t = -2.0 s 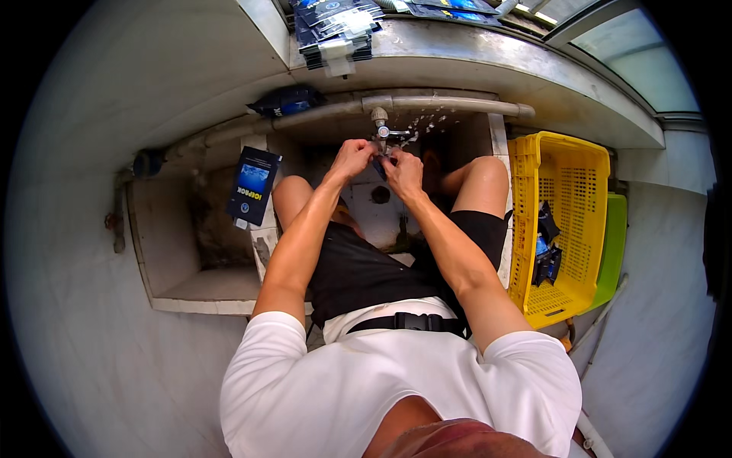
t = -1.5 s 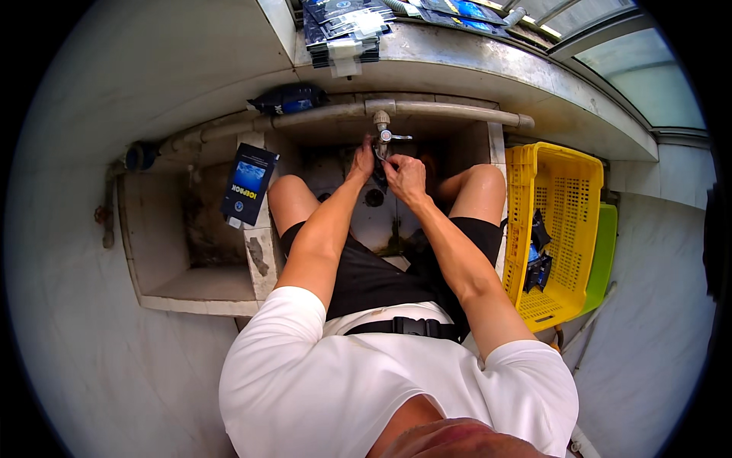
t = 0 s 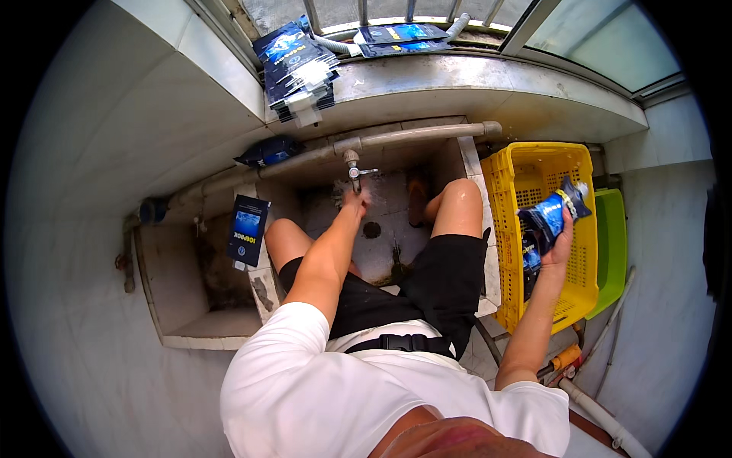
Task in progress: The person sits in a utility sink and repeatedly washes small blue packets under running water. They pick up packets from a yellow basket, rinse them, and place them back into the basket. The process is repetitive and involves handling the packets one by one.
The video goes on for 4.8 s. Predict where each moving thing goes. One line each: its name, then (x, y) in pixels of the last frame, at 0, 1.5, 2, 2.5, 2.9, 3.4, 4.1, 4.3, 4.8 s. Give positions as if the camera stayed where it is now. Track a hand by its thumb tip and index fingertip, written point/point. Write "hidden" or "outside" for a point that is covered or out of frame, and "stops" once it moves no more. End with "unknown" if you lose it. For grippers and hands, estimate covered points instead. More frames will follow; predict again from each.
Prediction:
dark blue ice pack pouch: (557, 210) (538, 269) stops
dark blue ice pack pouch: (247, 230) (289, 200) (358, 212) (368, 218) (358, 222) (355, 216) (365, 214) (362, 210) (362, 204)
left hand: (364, 189)/(364, 186) (265, 197)/(271, 201) (347, 225)/(351, 227) (366, 217)/(368, 219) (364, 214)/(368, 217) (364, 212)/(368, 215) (360, 192)/(363, 197) (355, 184)/(355, 188) (359, 186)/(359, 191)
right hand: (567, 209)/(552, 201) (328, 221)/(327, 214) (365, 229)/(367, 233) (368, 220)/(374, 223) (369, 217)/(374, 220) (371, 215)/(375, 212) (372, 193)/(370, 194) (371, 188)/(368, 189) (366, 194)/(373, 190)

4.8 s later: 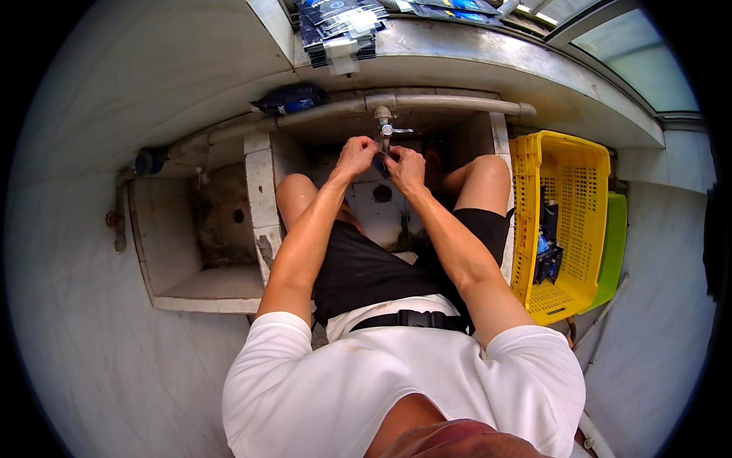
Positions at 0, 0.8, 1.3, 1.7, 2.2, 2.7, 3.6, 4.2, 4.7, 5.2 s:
dark blue ice pack pouch: (381, 165) (381, 174) (376, 177) (441, 182) (544, 248) (560, 257) hidden hidden hidden hidden
small stack of flat blue ice pack pouches: (455, 8) (455, 8) (455, 8) (455, 8) (455, 8) (455, 8) outside (394, 60) (284, 137) (245, 190)
left hand: (375, 146)/(373, 151) (369, 132)/(378, 141) (359, 140)/(367, 153) (390, 151)/(392, 150) (371, 151)/(372, 147) (414, 123)/(391, 120) (374, 148)/(366, 143) (333, 119)/(335, 108) (299, 172)/(289, 150) (240, 172)/(240, 172)
right hand: (384, 154)/(390, 151) (391, 156)/(393, 154) (386, 162)/(392, 149) (441, 175)/(436, 170) (550, 238)/(547, 250) (397, 147)/(388, 146) (458, 7)/outside (429, 66)/(424, 56) (284, 153)/(285, 144) (267, 172)/(276, 154)

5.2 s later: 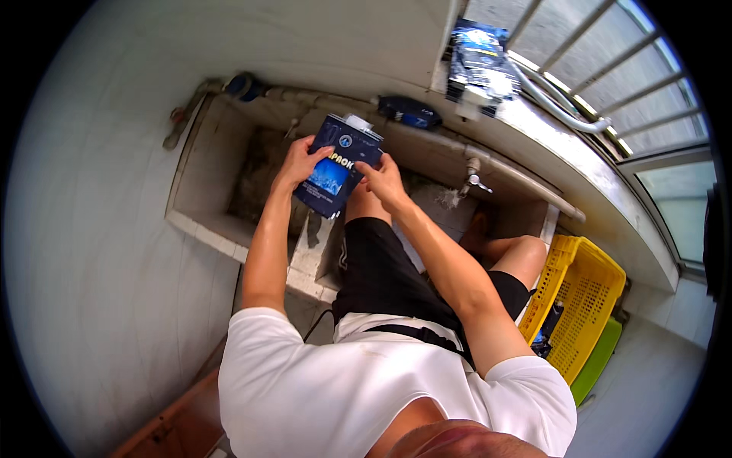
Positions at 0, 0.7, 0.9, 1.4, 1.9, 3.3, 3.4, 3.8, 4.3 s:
dark blue ice pack pouch: hidden hidden (320, 167) (384, 175) (445, 215) (445, 205) (441, 205) (441, 205) (437, 212)
left hand: (332, 149)/(329, 150) (321, 155)/(321, 151) (309, 149)/(307, 146) (388, 159)/(388, 160) (447, 217)/(447, 222) (443, 184)/(440, 190) (440, 183)/(438, 189) (437, 170)/(440, 178) (439, 177)/(440, 185)
right hand: (356, 163)/(367, 152) (385, 177)/(388, 171) (393, 178)/(396, 172) (434, 171)/(430, 176) (449, 224)/(452, 228) (446, 202)/(452, 194) (448, 198)/(451, 197) stops

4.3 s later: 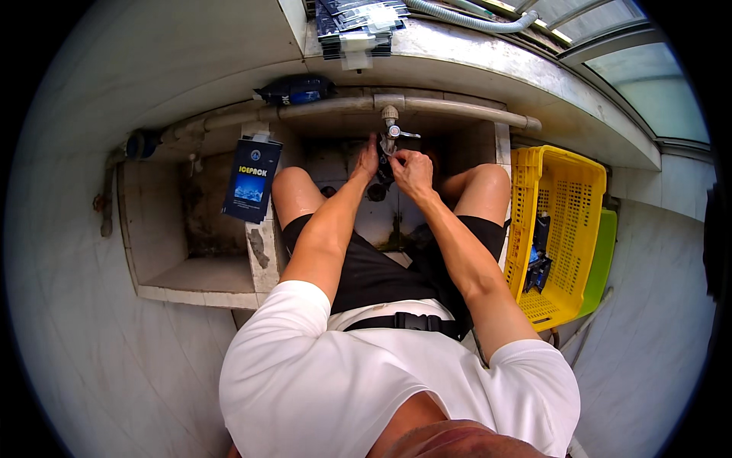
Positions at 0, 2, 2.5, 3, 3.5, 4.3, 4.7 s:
dark blue ice pack pouch: hidden (295, 148) (370, 178) (382, 189) (381, 192) (382, 164) (384, 164)
left hand: (372, 135)/(378, 142) (298, 127)/(297, 126) (374, 157)/(371, 156) (384, 172)/(385, 177) (380, 169)/(379, 175) (378, 143)/(376, 151) (368, 128)/(374, 131)
right hand: (391, 157)/(394, 155) (464, 151)/(457, 137) (391, 169)/(393, 171) (390, 175)/(392, 177) (386, 175)/(389, 176) (386, 159)/(390, 153) (390, 156)/(393, 154)

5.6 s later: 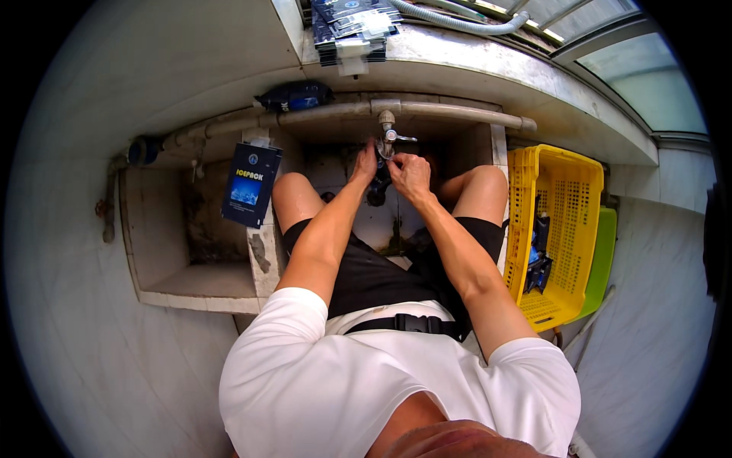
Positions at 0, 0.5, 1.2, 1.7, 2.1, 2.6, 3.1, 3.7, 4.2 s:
dark blue ice pack pouch: (380, 179) (387, 199) (539, 245) hidden hidden hidden hidden hidden hidden
dark blue ice pack pouch: hidden hidden (256, 179) (315, 165) (367, 185) (382, 193) (386, 195) (387, 167) (382, 168)
left hand: (370, 137)/(377, 150) (363, 169)/(377, 178) (245, 154)/(232, 156) (313, 132)/(312, 128) (362, 153)/(354, 146) (385, 173)/(384, 177) (380, 168)/(379, 175) (380, 148)/(379, 155) (368, 132)/(370, 133)
right hand: (391, 161)/(394, 159) (381, 197)/(396, 181) (537, 245)/(553, 247) (400, 149)/(389, 145) (384, 169)/(386, 172) (390, 177)/(391, 176) (390, 173)/(390, 174) (392, 156)/(393, 150) (391, 161)/(392, 159)

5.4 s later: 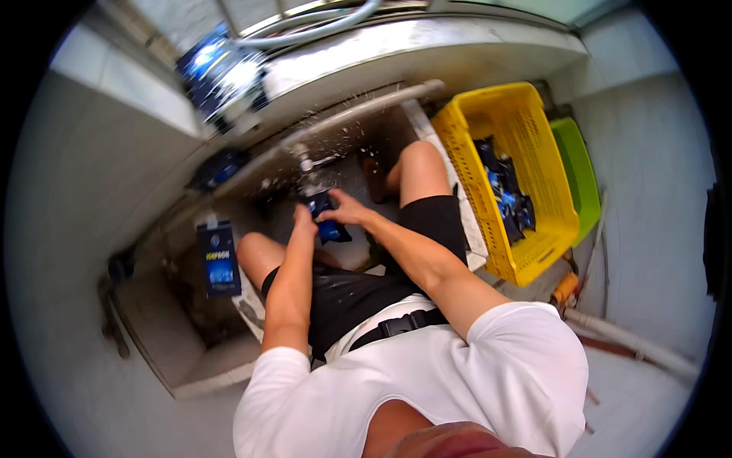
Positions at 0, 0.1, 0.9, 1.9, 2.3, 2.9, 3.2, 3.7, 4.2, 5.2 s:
dark blue ice pack pouch: (326, 218) (315, 214) (500, 178) (498, 184) stops
dark blue ice pack pouch: hidden hidden (217, 244) (312, 222) (311, 220) (317, 210) (331, 206) (316, 187) (315, 193) (318, 199)
left hand: (293, 186)/(307, 188) (288, 199)/(302, 195) (198, 228)/(193, 235) (297, 204)/(299, 206) (308, 202)/(313, 205) (317, 204)/(320, 208) (314, 190)/(317, 196) (298, 171)/(297, 181) (286, 165)/(289, 165) (292, 164)/(306, 172)
right hand: (316, 203)/(325, 175) (310, 229)/(315, 197) (511, 176)/(509, 188) (301, 206)/(309, 205) (314, 206)/(322, 204) (328, 205)/(329, 203) (326, 191)/(327, 193) (319, 177)/(315, 175) stops

